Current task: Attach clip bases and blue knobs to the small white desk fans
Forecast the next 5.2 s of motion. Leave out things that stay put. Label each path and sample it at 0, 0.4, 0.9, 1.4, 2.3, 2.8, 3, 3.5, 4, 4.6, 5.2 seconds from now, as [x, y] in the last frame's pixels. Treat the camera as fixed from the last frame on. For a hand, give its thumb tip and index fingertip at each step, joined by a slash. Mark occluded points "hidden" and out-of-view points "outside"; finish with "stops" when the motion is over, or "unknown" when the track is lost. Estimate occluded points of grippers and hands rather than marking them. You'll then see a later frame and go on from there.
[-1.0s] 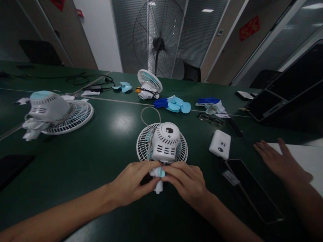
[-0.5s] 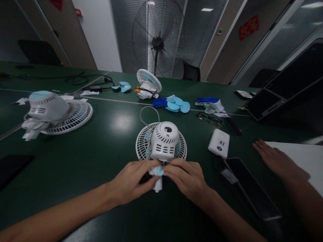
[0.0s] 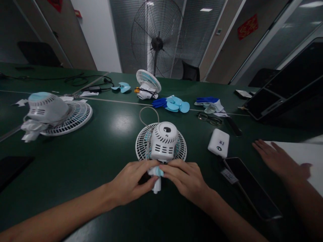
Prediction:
right hand: [168, 174]/[162, 170] [166, 178]/[162, 175] [165, 173]/[164, 173] [165, 176]/[162, 172] [164, 174]/[163, 171] [164, 175]/[162, 171] [163, 172]/[166, 178] [164, 172]/[166, 178] [163, 169]/[165, 175] [161, 169]/[164, 176] [164, 170]/[168, 180]

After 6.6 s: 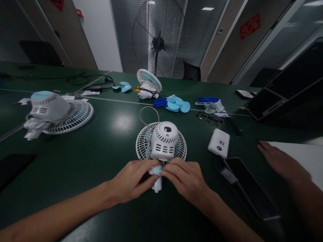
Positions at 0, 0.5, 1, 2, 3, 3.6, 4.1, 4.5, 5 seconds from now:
small blue knob: [159, 171] [159, 171] [159, 172] [159, 173] [159, 173] [160, 175] [160, 175] [158, 176] [156, 177]
right hand: [164, 172]/[163, 171] [163, 173]/[164, 171] [164, 173]/[164, 172] [164, 175]/[162, 171] [165, 170]/[166, 174] [166, 176]/[162, 170] [164, 176]/[166, 176] [171, 173]/[163, 171] [161, 180]/[162, 186]

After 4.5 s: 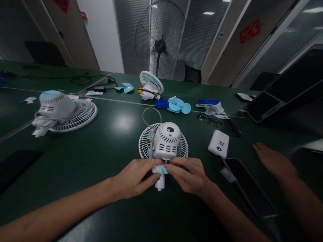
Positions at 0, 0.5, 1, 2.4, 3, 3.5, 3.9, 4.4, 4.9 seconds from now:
small white fan with open motor cap: [165, 143] [166, 145] [152, 122] [120, 97] stops
small blue knob: [163, 170] [161, 170] [136, 130] [116, 102] stops
small white fan with blue dial: [65, 112] [65, 112] [65, 112] [68, 111] [66, 115] [114, 134] [159, 143] [164, 159] [166, 159]
white clip base bracket: hidden hidden hidden hidden [61, 145] [93, 157] [139, 168] [135, 176] [131, 185]
white-headed bolt: hidden hidden hidden hidden [108, 127] [108, 127] [108, 127] [108, 127] [183, 133]
left hand: [158, 176]/[164, 168] [156, 176]/[162, 167] [140, 132]/[138, 127] [65, 127]/[62, 118] [68, 126]/[56, 122] [108, 152]/[101, 147] [150, 165]/[149, 161] [154, 205]/[152, 180] [146, 206]/[148, 171]
right hand: [173, 170]/[166, 167] [164, 176]/[165, 182] [169, 164]/[169, 172] [165, 171]/[166, 178] [164, 171]/[164, 177] [167, 162]/[162, 158] [183, 148]/[183, 138] [181, 136]/[176, 128] [182, 133]/[181, 132]

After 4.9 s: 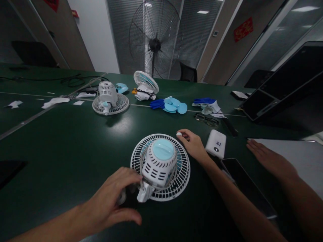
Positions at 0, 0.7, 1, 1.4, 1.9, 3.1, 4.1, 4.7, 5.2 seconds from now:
small white fan with blue dial: [160, 166] [157, 148] [154, 142] stops
white clip base bracket: [122, 198] [119, 177] [132, 172] [141, 177] [140, 168] [148, 166] stops
white-headed bolt: [180, 134] [160, 189] [166, 162] [166, 158] [160, 166] [155, 162] [158, 165] [157, 164] [155, 164]
left hand: [138, 220]/[140, 181] [127, 178]/[124, 170] [139, 174]/[139, 160] [149, 180]/[143, 168] [148, 170]/[141, 162] [147, 171]/[147, 157] [149, 172]/[154, 162] stops
right hand: [178, 135]/[177, 134] [159, 193]/[151, 185] [165, 164]/[162, 160] [165, 158]/[162, 154] [160, 167]/[155, 163] [159, 164]/[154, 160] [158, 165]/[155, 157] [158, 166]/[155, 157] [158, 169]/[154, 158]

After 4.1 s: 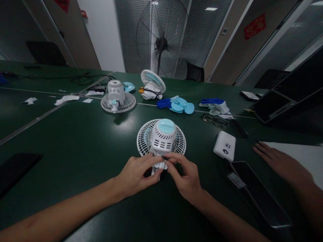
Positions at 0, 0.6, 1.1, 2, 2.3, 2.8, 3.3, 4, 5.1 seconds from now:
right hand: [168, 164]/[165, 156] [168, 166]/[165, 156] [168, 168]/[165, 157] [171, 168]/[167, 156] [170, 168]/[165, 159] [169, 168]/[165, 159] [168, 169]/[164, 160] [166, 167]/[164, 156] [167, 172]/[163, 161]

